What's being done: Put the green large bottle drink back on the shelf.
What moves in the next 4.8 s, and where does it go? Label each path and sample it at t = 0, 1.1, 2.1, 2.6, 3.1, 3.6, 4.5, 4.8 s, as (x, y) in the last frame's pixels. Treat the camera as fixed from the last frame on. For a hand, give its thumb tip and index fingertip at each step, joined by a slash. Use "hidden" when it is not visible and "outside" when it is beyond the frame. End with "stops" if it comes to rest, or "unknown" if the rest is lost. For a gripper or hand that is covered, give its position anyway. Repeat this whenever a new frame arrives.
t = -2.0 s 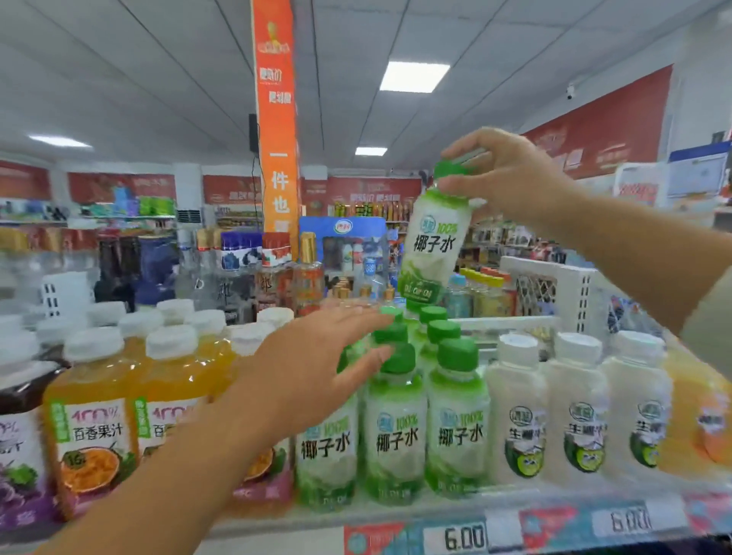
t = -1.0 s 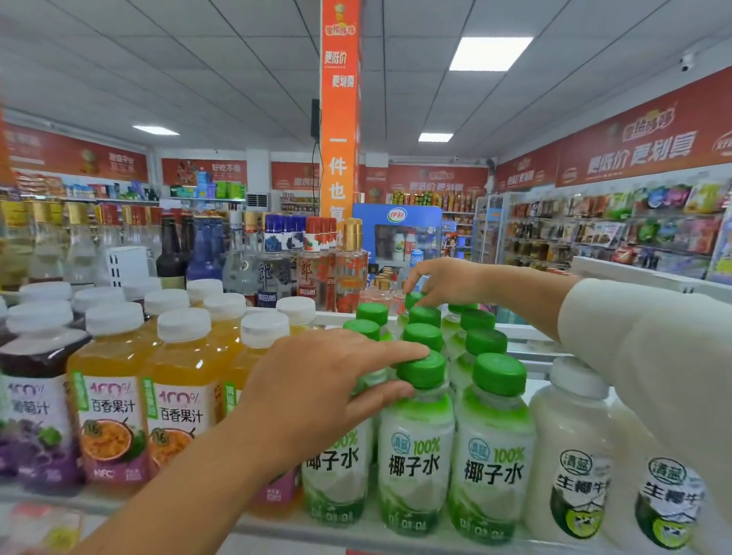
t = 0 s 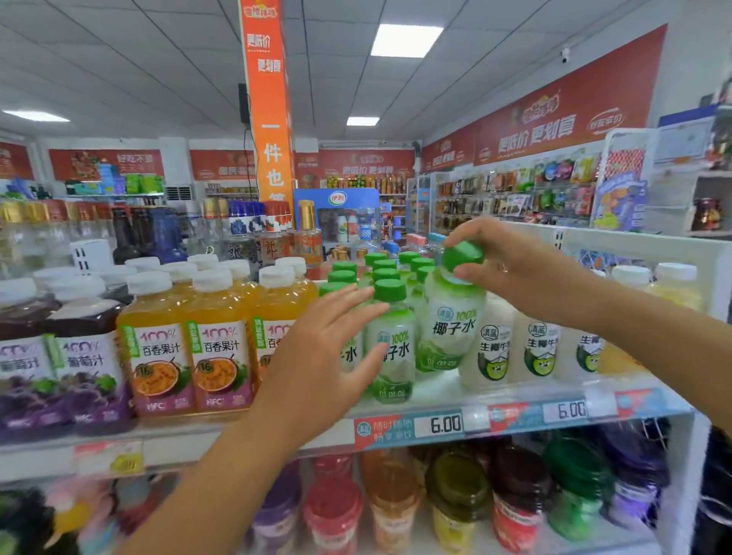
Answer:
green-capped coconut water bottle: (450, 311) outside outside outside (514, 543) (512, 530) (459, 320) (441, 338)
left hand: (388, 343)/(387, 302) outside outside outside outside/(502, 538) outside/(507, 518) (402, 317)/(392, 268) (403, 314)/(391, 276)
right hand: (450, 272)/(440, 251) (612, 530)/(596, 497) (611, 518)/(597, 478) (584, 497)/(584, 469) (572, 495)/(566, 464) (553, 468)/(547, 442) (458, 282)/(442, 248) (431, 304)/(416, 276)

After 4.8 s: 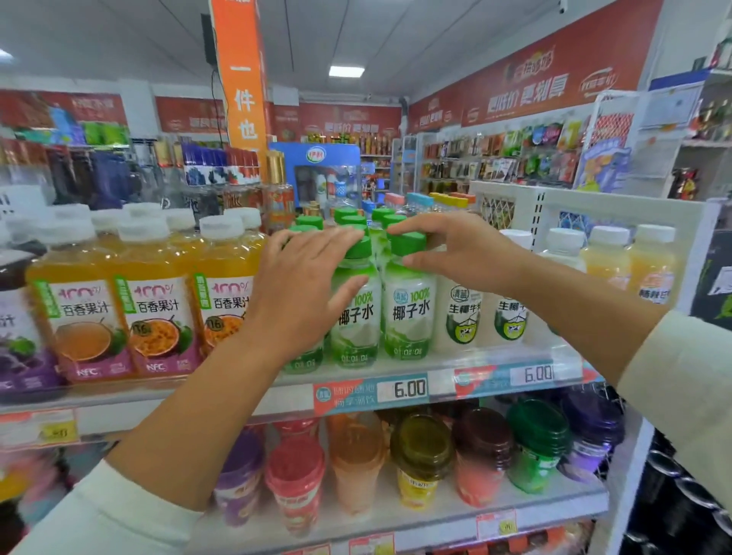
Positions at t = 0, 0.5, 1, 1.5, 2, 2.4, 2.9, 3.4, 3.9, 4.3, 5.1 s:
green-capped coconut water bottle: (389, 235) (389, 235) (409, 217) (536, 150) (573, 421) (564, 479) (527, 512) (535, 525) (554, 518) (551, 506) (530, 512)
left hand: (367, 271)/(356, 230) (377, 247)/(371, 223) (374, 249)/(371, 228) (466, 268)/(425, 193) (603, 482)/(535, 413) (603, 543)/(526, 464) outside/(513, 504) outside/(532, 531) outside/(540, 516) outside/(515, 478) (533, 553)/(500, 495)
right hand: (398, 261)/(383, 230) (397, 222)/(381, 214) (399, 201)/(390, 184) (553, 45)/(564, 37) (544, 323)/(543, 327) (545, 393)/(537, 376) (528, 432)/(515, 413) (537, 435)/(524, 417) (556, 434)/(537, 408) (556, 433)/(546, 407) (550, 445)/(538, 421)

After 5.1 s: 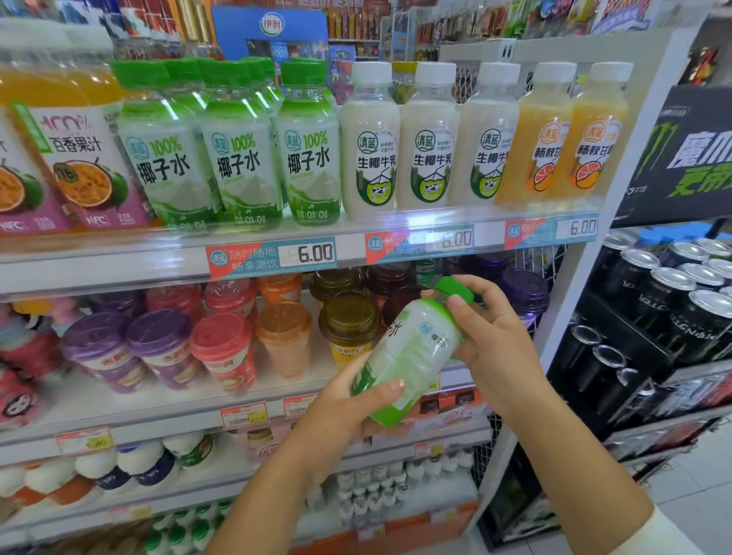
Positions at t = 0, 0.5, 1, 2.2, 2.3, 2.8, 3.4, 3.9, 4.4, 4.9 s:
green-capped coconut water bottle: (409, 354) (412, 346) (409, 343) (312, 21) (304, 44) (295, 62) (306, 60) stops
green-capped coconut water bottle: hidden hidden hidden hidden hidden hidden (314, 57) outside (394, 207) (399, 297)
left hand: (407, 386)/(399, 348) (420, 399)/(391, 336) (424, 384)/(396, 327) (285, 74)/(294, 45) (285, 74)/(293, 48) (285, 76)/(292, 49) (283, 52)/(302, 44) (307, 55)/(298, 6) (422, 294)/(378, 206) (428, 365)/(386, 289)
right hand: (447, 300)/(445, 281) (454, 296)/(451, 278) (436, 275)/(446, 264) outside (294, 16)/outside (298, 73)/(288, 68) (317, 76)/(291, 60) outside (424, 122)/(413, 94) (414, 219)/(411, 205)

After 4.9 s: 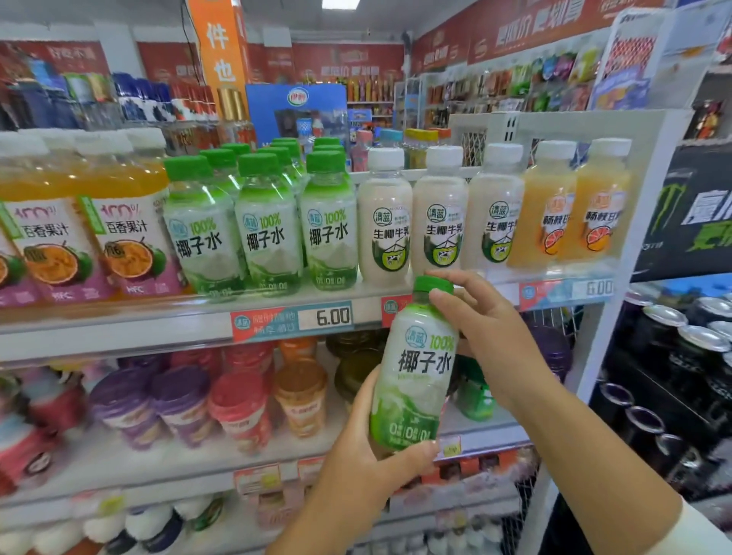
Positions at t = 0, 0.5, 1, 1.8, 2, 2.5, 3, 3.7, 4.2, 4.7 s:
green-capped coconut water bottle: (415, 367) (421, 401) (421, 406) (409, 405) (413, 407) (418, 391) (456, 134) (346, 124) (324, 129) (332, 136)
left hand: (446, 440)/(402, 358) (452, 477)/(425, 394) (431, 476)/(415, 396) (428, 458)/(397, 385) (435, 466)/(396, 383) (434, 450)/(413, 382) (340, 178)/(332, 127) (323, 162)/(327, 143) stops
right hand: (428, 290)/(424, 278) (447, 319)/(438, 307) (458, 333)/(459, 321) (451, 339)/(449, 324) (445, 342)/(453, 330) (456, 326)/(466, 316) (507, 61)/(501, 14) (338, 108)/(318, 84) (331, 154)/(307, 139) (327, 110)/(309, 105)

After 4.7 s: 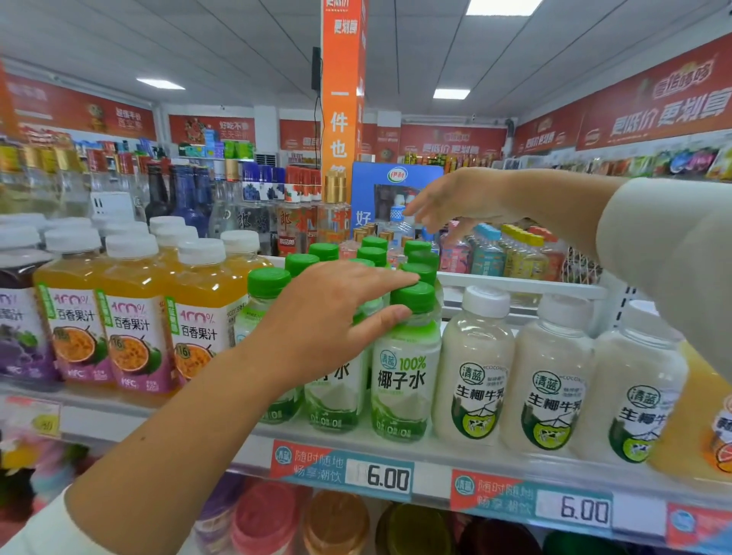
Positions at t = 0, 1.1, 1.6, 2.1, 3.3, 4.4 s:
green-capped coconut water bottle: (417, 247) (507, 157) (562, 478) outside outside outside
left hand: (409, 304)/(416, 273) (420, 310)/(417, 241) outside/(517, 410) outside outside outside
right hand: (423, 221)/(406, 215) (511, 100)/(487, 74) (597, 263)/(567, 222) outside/(554, 549) outside outside

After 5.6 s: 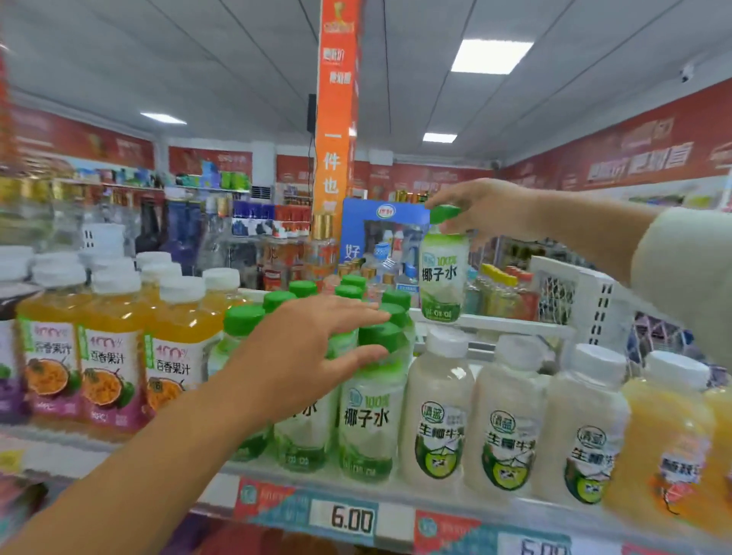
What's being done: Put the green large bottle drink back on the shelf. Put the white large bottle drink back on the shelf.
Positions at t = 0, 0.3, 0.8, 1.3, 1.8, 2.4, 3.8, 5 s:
green-capped coconut water bottle: (443, 266) (412, 290) (401, 292) (407, 299) (407, 299) (407, 299) hidden hidden
white coconut milk bottle: (438, 411) (438, 411) (438, 411) (438, 411) (451, 400) outside outside outside
left hand: (392, 354)/(395, 311) (393, 363)/(395, 323) (392, 359)/(394, 317) (386, 365)/(398, 312) (392, 414)/(390, 337) outside unknown
right hand: (438, 230)/(421, 206) (414, 271)/(400, 254) (404, 302)/(385, 287) (413, 261)/(394, 254) (452, 363)/(419, 333) outside outside outside

